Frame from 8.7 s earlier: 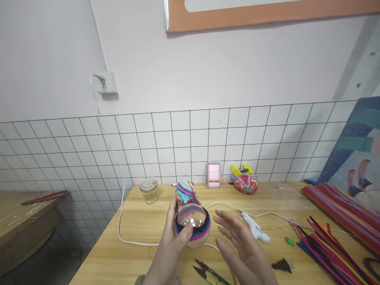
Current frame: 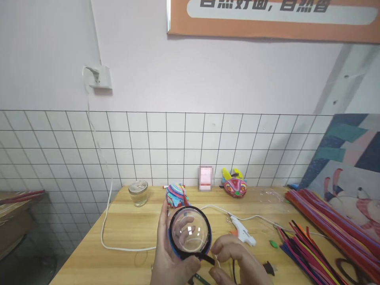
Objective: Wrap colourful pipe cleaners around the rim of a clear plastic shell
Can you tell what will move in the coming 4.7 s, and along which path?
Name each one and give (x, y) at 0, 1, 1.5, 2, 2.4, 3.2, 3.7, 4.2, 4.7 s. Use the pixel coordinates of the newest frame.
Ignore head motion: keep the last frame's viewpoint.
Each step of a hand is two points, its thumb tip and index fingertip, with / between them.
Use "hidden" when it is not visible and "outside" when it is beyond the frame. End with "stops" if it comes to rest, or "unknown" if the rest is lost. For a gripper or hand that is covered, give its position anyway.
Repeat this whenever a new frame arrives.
clear plastic shell wrapped with pipe cleaners: (190, 234) (197, 239) (197, 239) (196, 238) (195, 233) (196, 233) (193, 232) (192, 230) (196, 235)
left hand: (194, 255)/(162, 204) (204, 262)/(167, 208) (202, 263)/(168, 207) (203, 262)/(167, 208) (195, 243)/(172, 205) (193, 237)/(176, 205) (185, 227)/(176, 206) (183, 225)/(175, 207) (194, 236)/(176, 205)
right hand: (211, 269)/(219, 267) (218, 253)/(222, 259) unknown

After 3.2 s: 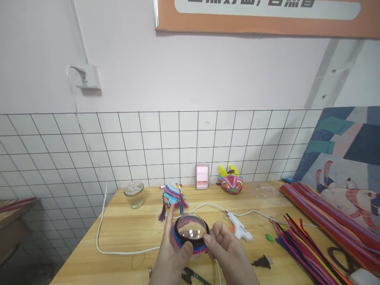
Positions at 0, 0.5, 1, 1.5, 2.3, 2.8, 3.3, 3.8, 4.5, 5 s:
clear plastic shell wrapped with pipe cleaners: (191, 234) (188, 232) (187, 230) (192, 235) (206, 218) (208, 216) (205, 220) (203, 222) (200, 226) (191, 235)
left hand: (188, 238)/(171, 206) (180, 227)/(172, 207) (178, 226)/(171, 207) (189, 236)/(171, 206) (164, 214)/(161, 238) (181, 238)/(180, 243) (178, 238)/(178, 226) (183, 244)/(183, 219) (177, 226)/(168, 201) (190, 240)/(181, 205)
right hand: (206, 230)/(215, 240) (204, 232)/(209, 236) (200, 237)/(206, 233) (199, 253)/(202, 208) (217, 212)/(205, 210) (222, 211)/(207, 211) (218, 213)/(204, 210) (214, 216)/(199, 214) (206, 239)/(209, 208) (196, 258)/(207, 214)

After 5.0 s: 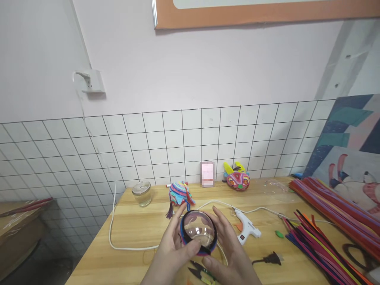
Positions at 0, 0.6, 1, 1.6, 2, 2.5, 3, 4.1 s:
clear plastic shell wrapped with pipe cleaners: (198, 232) (201, 231) (199, 229) (197, 228) (201, 227) (200, 229) (197, 230) (161, 214)
left hand: (198, 237)/(187, 203) (199, 245)/(188, 201) (199, 236)/(184, 200) (200, 228)/(181, 203) (202, 236)/(178, 205) (208, 239)/(180, 206) (203, 231)/(175, 204) (151, 208)/(150, 195)
right hand: (204, 254)/(214, 211) (213, 243)/(218, 210) (214, 243)/(216, 208) (211, 234)/(212, 207) (216, 231)/(217, 205) (215, 229)/(215, 206) (213, 239)/(216, 209) (234, 225)/(229, 214)

